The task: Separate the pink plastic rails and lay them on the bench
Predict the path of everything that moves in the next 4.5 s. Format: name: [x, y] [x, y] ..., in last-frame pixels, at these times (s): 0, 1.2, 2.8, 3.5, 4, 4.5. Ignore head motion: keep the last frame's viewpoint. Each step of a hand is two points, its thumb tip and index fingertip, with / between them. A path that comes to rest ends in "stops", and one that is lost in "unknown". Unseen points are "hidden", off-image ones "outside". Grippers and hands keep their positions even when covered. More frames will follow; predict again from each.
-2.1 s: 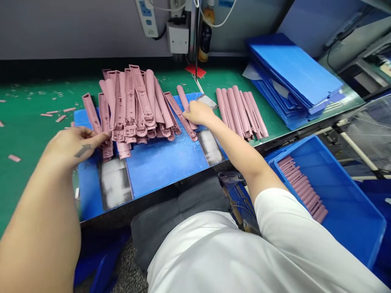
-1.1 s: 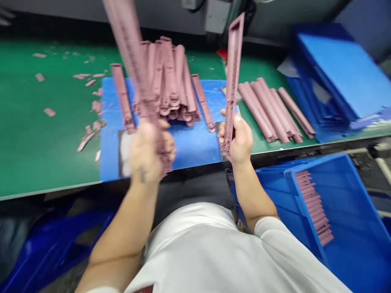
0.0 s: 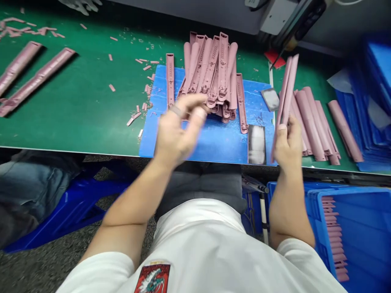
pink plastic rail: [170, 81] [220, 85] hidden hidden hidden hidden
pink plastic rail: [242, 103] [246, 85] hidden hidden hidden hidden
pink plastic rail: hidden hidden [185, 64] [205, 71] [241, 89] [266, 97]
pink plastic rail: hidden hidden hidden [266, 91] [253, 97] [273, 98]
left hand: [202, 105]/[205, 98] [220, 116]/[227, 124] [178, 76]/[173, 68] [209, 108]/[214, 117] [237, 132]/[237, 128] [255, 139]/[251, 121]
right hand: [278, 128]/[280, 115] [227, 130]/[215, 122] [243, 93]/[244, 98] [270, 119]/[256, 122] [242, 133]/[226, 131] [262, 135]/[258, 117]

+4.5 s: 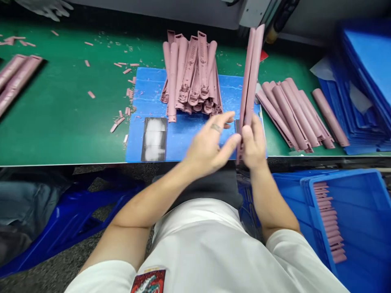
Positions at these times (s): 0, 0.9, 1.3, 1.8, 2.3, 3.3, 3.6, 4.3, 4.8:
pink plastic rail: hidden [184, 73] [163, 58] [157, 71] [164, 72] [186, 88] [199, 89] [223, 90] hidden
pink plastic rail: hidden hidden hidden hidden hidden [238, 87] [220, 90] [229, 90] [295, 101]
left hand: [236, 132]/[233, 115] [178, 72]/[161, 66] [165, 78]/[150, 79] [160, 84]/[167, 104] [171, 96]/[171, 111] [190, 102]/[197, 121] [205, 113]/[213, 121] [213, 117]/[210, 96] [171, 100]/[169, 91]
right hand: [246, 127]/[242, 110] [201, 70]/[215, 86] [207, 80]/[216, 87] [222, 85]/[229, 96] [195, 78]/[201, 61] [230, 106]/[223, 108] [211, 121]/[202, 118] [229, 123]/[222, 110] [291, 118]/[296, 108]

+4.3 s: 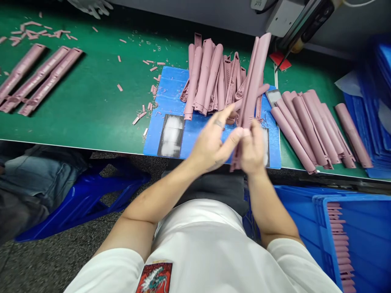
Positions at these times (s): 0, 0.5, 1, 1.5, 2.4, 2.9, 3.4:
pink plastic rail: [254, 96] [317, 113] hidden hidden hidden hidden hidden
pink plastic rail: [193, 82] [196, 84] [192, 78] [191, 84] [232, 101] hidden hidden
pink plastic rail: [253, 107] [253, 107] [253, 103] [254, 133] [238, 103] [309, 125] hidden
pink plastic rail: hidden hidden hidden [197, 76] [197, 76] [192, 72] [164, 37]
left hand: [236, 121]/[233, 100] [192, 100]/[190, 91] [183, 104]/[179, 99] [201, 108]/[200, 118] [222, 128]/[236, 125] [193, 76]/[186, 78] [165, 57]/[166, 59]
right hand: [250, 129]/[242, 115] [311, 130]/[318, 120] [249, 120]/[255, 118] [243, 144]/[245, 142] [218, 164]/[214, 143] [323, 150]/[321, 137] unknown

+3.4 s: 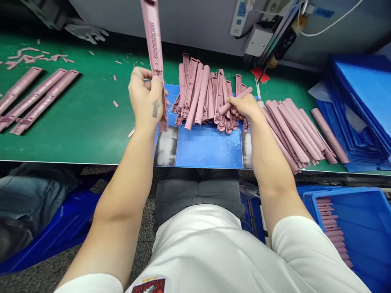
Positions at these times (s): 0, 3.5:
left hand: [157, 76]/[158, 78] [188, 131]/[196, 140]

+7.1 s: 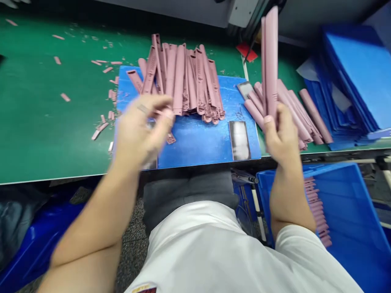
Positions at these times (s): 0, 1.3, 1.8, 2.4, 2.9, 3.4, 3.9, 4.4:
pink plastic rail: hidden [172, 93] [188, 94] hidden hidden hidden hidden hidden
pink plastic rail: hidden [216, 94] [197, 94] hidden hidden hidden hidden hidden
pink plastic rail: hidden [143, 106] [143, 106] [146, 100] [136, 100] [97, 79] [159, 87] [184, 82]
pink plastic rail: hidden hidden hidden hidden [210, 79] [209, 84] [208, 92] [214, 82]
left hand: [175, 110]/[174, 101] [179, 116]/[188, 125] [188, 133]/[198, 125] [177, 132]/[164, 123] [152, 128]/[135, 124] [110, 108]/[119, 117] [173, 125]/[186, 127] [186, 140]/[195, 118]
right hand: [263, 120]/[265, 104] [202, 132]/[209, 130] [201, 136]/[190, 123] [277, 131]/[282, 119] [211, 88]/[217, 98] unknown

